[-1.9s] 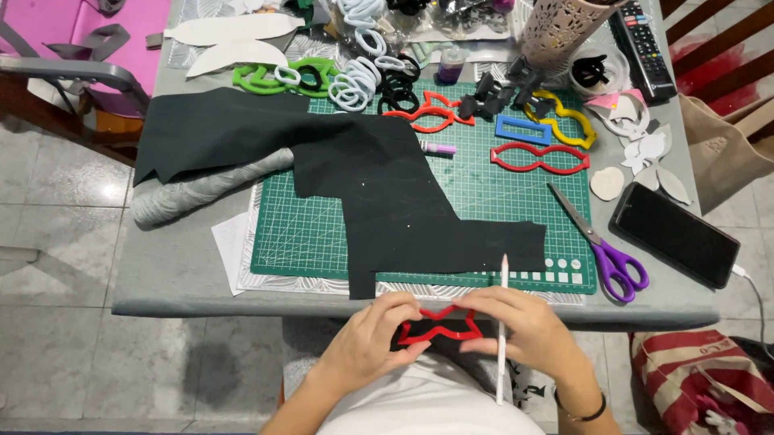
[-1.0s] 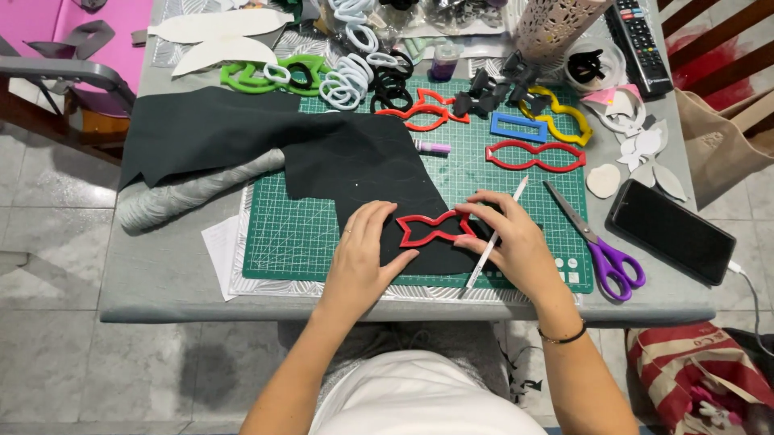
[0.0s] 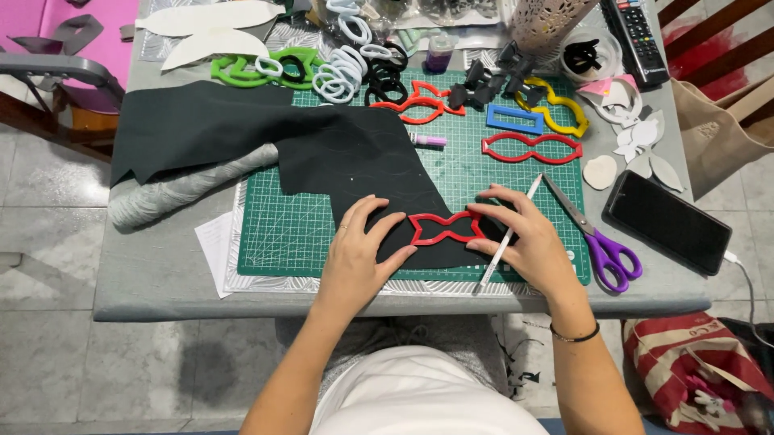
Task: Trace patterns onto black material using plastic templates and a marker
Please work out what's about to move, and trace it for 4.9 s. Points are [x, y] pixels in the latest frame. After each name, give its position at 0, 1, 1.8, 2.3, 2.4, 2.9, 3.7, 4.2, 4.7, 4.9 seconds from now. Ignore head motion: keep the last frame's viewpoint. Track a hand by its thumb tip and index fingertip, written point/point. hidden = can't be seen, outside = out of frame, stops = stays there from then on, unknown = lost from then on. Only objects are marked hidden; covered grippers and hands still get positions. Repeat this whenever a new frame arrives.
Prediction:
red bow template with notched ends: [446, 228] [445, 230] [415, 220] stops
white marker pen: [508, 234] [511, 235] [480, 220] [480, 218] [481, 219] [484, 224] [482, 227] [569, 240] [576, 236] [496, 225]
left hand: [413, 247]/[401, 216] [419, 259]/[394, 203] [408, 241]/[382, 201] [404, 238]/[384, 204] [404, 239]/[385, 209] [404, 238]/[386, 212] [400, 240]/[390, 213] stops
right hand: [467, 245]/[470, 207] [469, 246]/[469, 213] [441, 231]/[440, 198] [439, 230]/[439, 198] [439, 232]/[440, 200] [442, 236]/[442, 200] [446, 234]/[445, 205] [543, 216]/[553, 174] [540, 227]/[548, 197] [457, 239]/[458, 196]

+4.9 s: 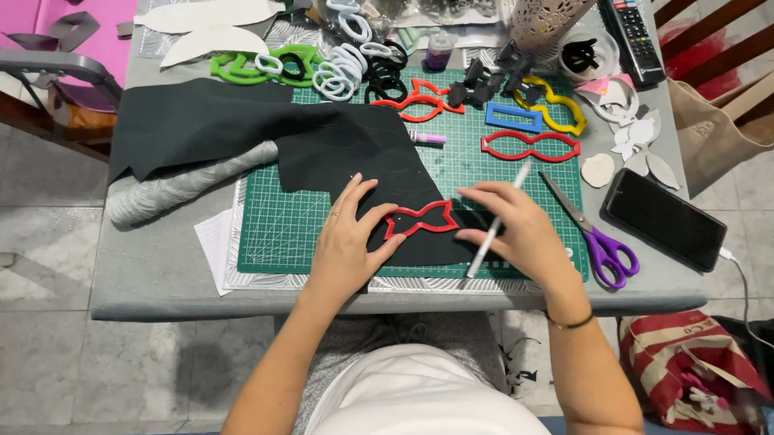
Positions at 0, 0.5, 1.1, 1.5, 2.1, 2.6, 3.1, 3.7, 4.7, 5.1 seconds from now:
red bow template with notched ends: [421, 220] [470, 190] [536, 216] [511, 225] [418, 232] [360, 209] [477, 210] [453, 248] stops
white marker pen: [497, 222] [536, 207] [596, 253] [572, 257] [483, 250] [419, 211] [544, 240] [523, 257] [521, 259] [559, 267]
left hand: [403, 237]/[395, 209] [383, 229]/[355, 182] [331, 278]/[329, 259] [338, 278]/[339, 265] [346, 282]/[343, 265] [348, 280]/[345, 265] [346, 285]/[347, 267] [431, 264]/[422, 229] [429, 266]/[421, 236] [433, 264]/[425, 236]
right hand: [457, 236]/[458, 193] [493, 211]/[499, 178] [555, 245]/[568, 214] [531, 254]/[544, 221] [445, 249]/[450, 216] [386, 218]/[385, 190] [504, 233]/[507, 196] [478, 267]/[482, 233] [480, 263]/[480, 233] [545, 264]/[526, 221]

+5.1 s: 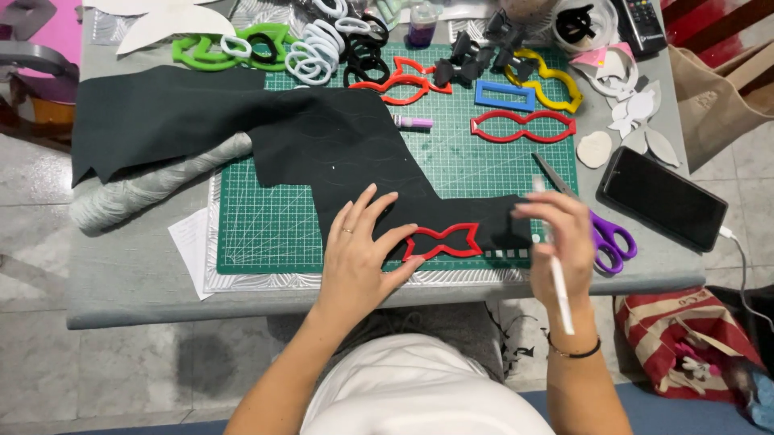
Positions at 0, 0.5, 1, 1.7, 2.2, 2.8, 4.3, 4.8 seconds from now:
white marker pen: [554, 256] [489, 227] [480, 238] [478, 235] [476, 237] [485, 210] [491, 219] [486, 212]
right hand: [539, 255]/[519, 207] [434, 226]/[460, 228] [428, 231]/[447, 237] [428, 230]/[446, 237] [425, 238]/[442, 243] [442, 224]/[455, 224] [454, 231]/[465, 230] [452, 227]/[460, 225]

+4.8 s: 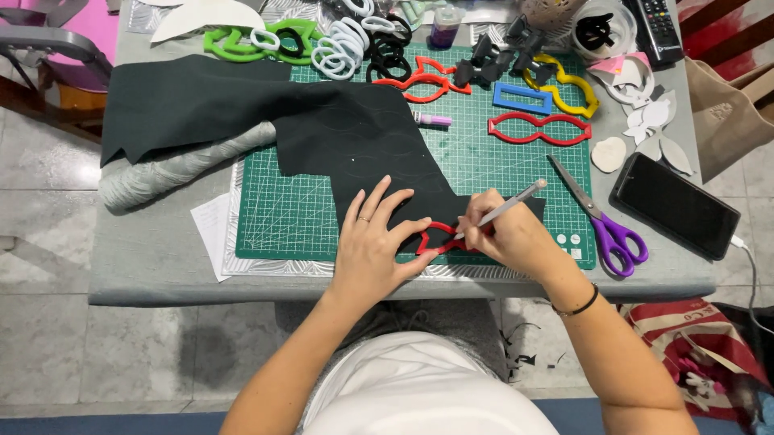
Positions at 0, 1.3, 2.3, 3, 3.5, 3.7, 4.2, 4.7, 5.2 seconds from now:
white marker pen: [501, 210] [526, 216] [529, 210] [525, 210] [513, 221] [514, 226] [513, 226] [487, 232] [543, 235]
right hand: [466, 223]/[474, 222] [485, 228]/[496, 227] [486, 220]/[499, 216] [485, 213]/[496, 215] [469, 220]/[483, 226] [461, 222]/[481, 232] [460, 222]/[479, 230] [436, 226]/[456, 230] [475, 215]/[492, 233]

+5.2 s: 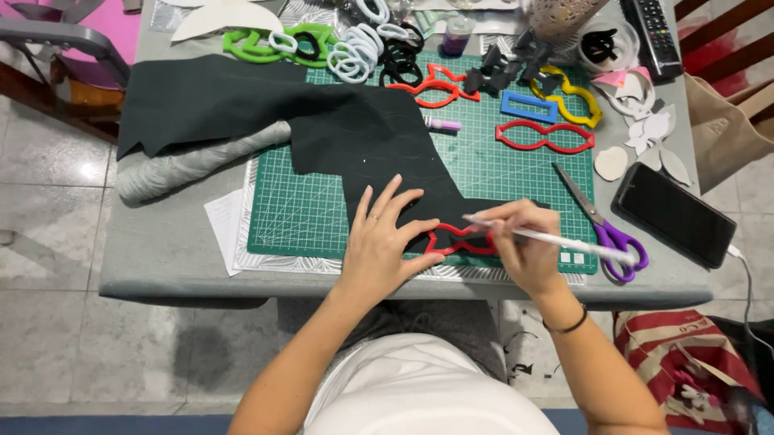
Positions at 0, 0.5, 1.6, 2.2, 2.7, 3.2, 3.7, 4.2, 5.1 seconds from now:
red bow template with notched ends: [462, 239] [466, 268] [557, 148] stops
white marker pen: [550, 239] [514, 268] [574, 115] [571, 102] [568, 107] [551, 110] [487, 205] [495, 194] [501, 197]
blue rectangular template: [530, 108] [530, 108] [530, 108] [526, 110] [527, 110] [527, 112] [444, 206] [436, 195] [438, 196]
left hand: [446, 256]/[435, 223] [453, 278]/[450, 248] [387, 309]/[386, 308] [384, 310]/[383, 309] [389, 309]/[389, 307] [389, 309]/[389, 307] [405, 251]/[401, 224] [419, 234]/[401, 182] [421, 211]/[413, 186]
right hand: [485, 218]/[500, 236] [474, 265]/[471, 246] [550, 110]/[546, 102] [543, 111]/[553, 102] [536, 132]/[543, 105] [527, 121]/[539, 100] [462, 188]/[451, 180] [456, 207]/[457, 182] [458, 211]/[459, 186]

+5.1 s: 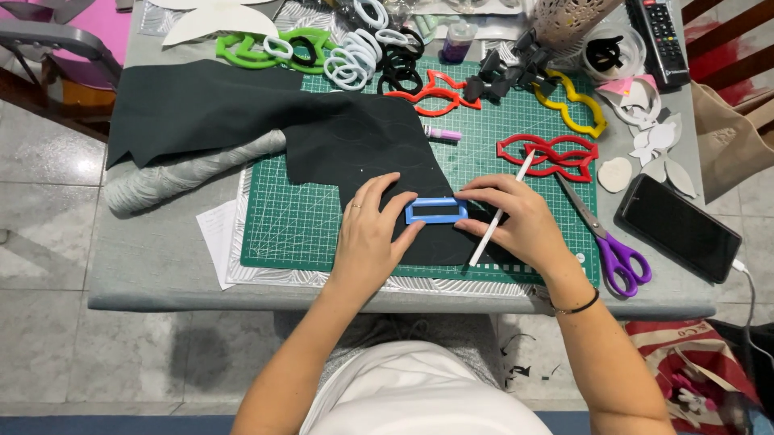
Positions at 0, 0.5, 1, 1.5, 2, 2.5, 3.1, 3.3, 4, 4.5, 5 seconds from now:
white marker pen: [502, 209] [501, 207] [502, 209] [539, 218] [483, 192] [494, 203] [483, 190] [466, 198] [500, 201] [493, 188] [518, 195]
blue rectangular template: [437, 210] [436, 206] [438, 210] [439, 210] [435, 212] [437, 210] [436, 210] [437, 214] [439, 210] [436, 212] [461, 193]
left hand: [419, 223]/[412, 197] [419, 219]/[408, 192] [420, 220]/[414, 198] [428, 221]/[423, 200] [427, 222]/[423, 199] [426, 222]/[423, 200] [427, 222]/[420, 200] [425, 223]/[422, 202] [428, 223]/[421, 201] [427, 222]/[421, 199] [428, 237]/[417, 173]
right hand: [458, 222]/[458, 198] [458, 219]/[459, 193] [459, 221]/[459, 199] [509, 216]/[488, 175] [442, 199]/[465, 192] [465, 206]/[476, 203] [444, 211]/[455, 203] [432, 211]/[443, 204] [470, 212]/[482, 209] [447, 195]/[456, 184] [481, 207]/[482, 179]

